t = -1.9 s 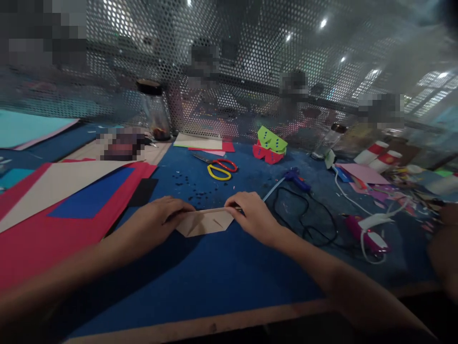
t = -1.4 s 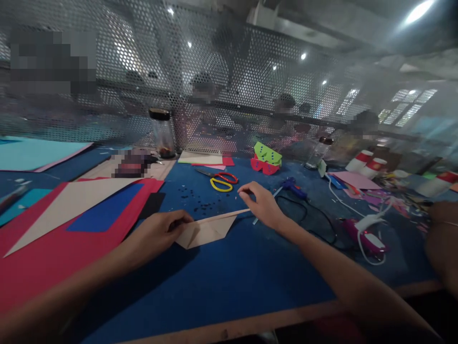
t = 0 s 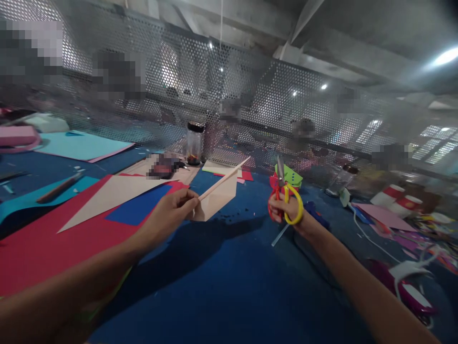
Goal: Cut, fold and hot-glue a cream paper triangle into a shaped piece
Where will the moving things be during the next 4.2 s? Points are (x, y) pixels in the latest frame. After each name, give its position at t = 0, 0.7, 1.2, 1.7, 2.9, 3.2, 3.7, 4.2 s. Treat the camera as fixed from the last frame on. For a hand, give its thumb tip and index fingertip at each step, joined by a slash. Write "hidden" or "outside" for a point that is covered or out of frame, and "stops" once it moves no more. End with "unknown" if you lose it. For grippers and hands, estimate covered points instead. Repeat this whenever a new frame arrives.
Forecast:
folded cream paper piece: (215, 198) (214, 195) (220, 201) stops
red and yellow handled scissors: (283, 192) (261, 241) (254, 242) stops
right hand: (265, 198)/(273, 207) (256, 254)/(259, 250) (251, 256)/(255, 255) stops

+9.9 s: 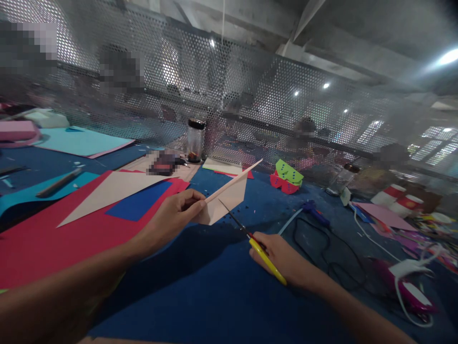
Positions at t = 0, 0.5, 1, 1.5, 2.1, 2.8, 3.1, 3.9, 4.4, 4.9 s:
folded cream paper piece: (223, 201) (223, 201) (223, 201) (223, 200) (217, 196) (222, 211) (222, 227) (222, 255) stops
red and yellow handled scissors: (254, 241) (255, 242) (254, 241) (254, 240) (267, 239) (252, 194) stops
left hand: (208, 201)/(206, 207) (208, 202)/(206, 208) (209, 202)/(206, 209) (209, 201)/(206, 209) (206, 195)/(202, 204) (210, 207)/(206, 214) (211, 220)/(209, 222) (213, 237)/(217, 241) (216, 243)/(219, 250) (217, 262)/(218, 261)
right hand: (251, 251)/(259, 257) (251, 253)/(258, 258) (253, 254)/(259, 257) (252, 250)/(258, 256) (264, 251)/(272, 253) (253, 192)/(254, 190) (291, 182)/(288, 179) (235, 253)/(231, 254) (235, 253)/(232, 253) (238, 249)/(236, 252)

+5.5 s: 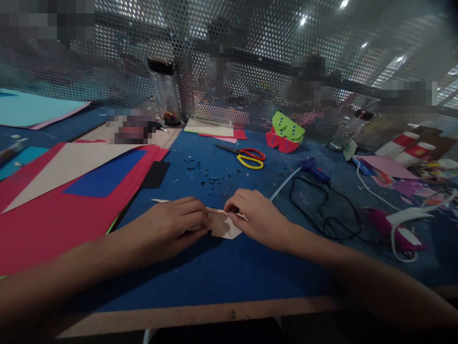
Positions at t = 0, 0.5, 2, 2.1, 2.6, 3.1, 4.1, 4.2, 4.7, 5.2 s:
left hand: (203, 229)/(205, 233) (204, 230)/(207, 234) (200, 224)/(208, 228) (201, 226)/(208, 229) (203, 227)/(201, 234) (204, 226)/(205, 230) (205, 220)/(198, 230) (205, 218)/(198, 230) (206, 220)/(206, 225) (200, 224)/(210, 229)
right hand: (231, 212)/(228, 214) (232, 212)/(231, 215) (225, 220)/(220, 220) (222, 219)/(220, 220) (219, 213)/(219, 217) stops

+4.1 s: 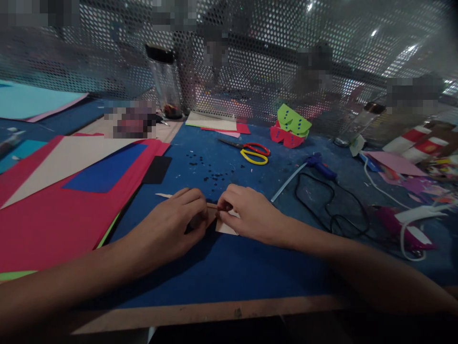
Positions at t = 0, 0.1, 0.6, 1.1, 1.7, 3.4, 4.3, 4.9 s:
left hand: (208, 217)/(202, 227) (209, 215)/(201, 227) (210, 217)/(210, 222) (203, 221)/(214, 225) (202, 224)/(208, 228) unknown
right hand: (221, 211)/(222, 214) (222, 212)/(222, 213) (222, 211)/(222, 212) (222, 211)/(221, 212) (222, 211)/(221, 212) (216, 219)/(221, 213) (224, 212)/(222, 212) (221, 215)/(221, 211)

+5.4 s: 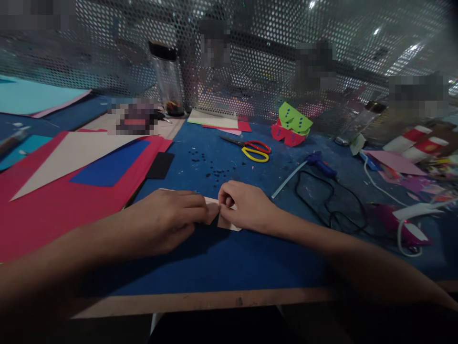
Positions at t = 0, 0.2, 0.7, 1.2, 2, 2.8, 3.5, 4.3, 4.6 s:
left hand: (193, 216)/(208, 225) (196, 209)/(208, 217) (196, 205)/(207, 211) (200, 208)/(208, 213) (197, 215)/(211, 210) (203, 199)/(215, 199) (214, 194)/(211, 196) (212, 201)/(214, 203) (212, 207)/(221, 214)
right hand: (225, 206)/(223, 206) (219, 213)/(222, 207) (213, 217)/(221, 205) (214, 217)/(221, 206) (219, 206)/(223, 204) (226, 203)/(228, 204) (228, 218)/(228, 208) (227, 217)/(230, 215) (228, 213)/(232, 215)

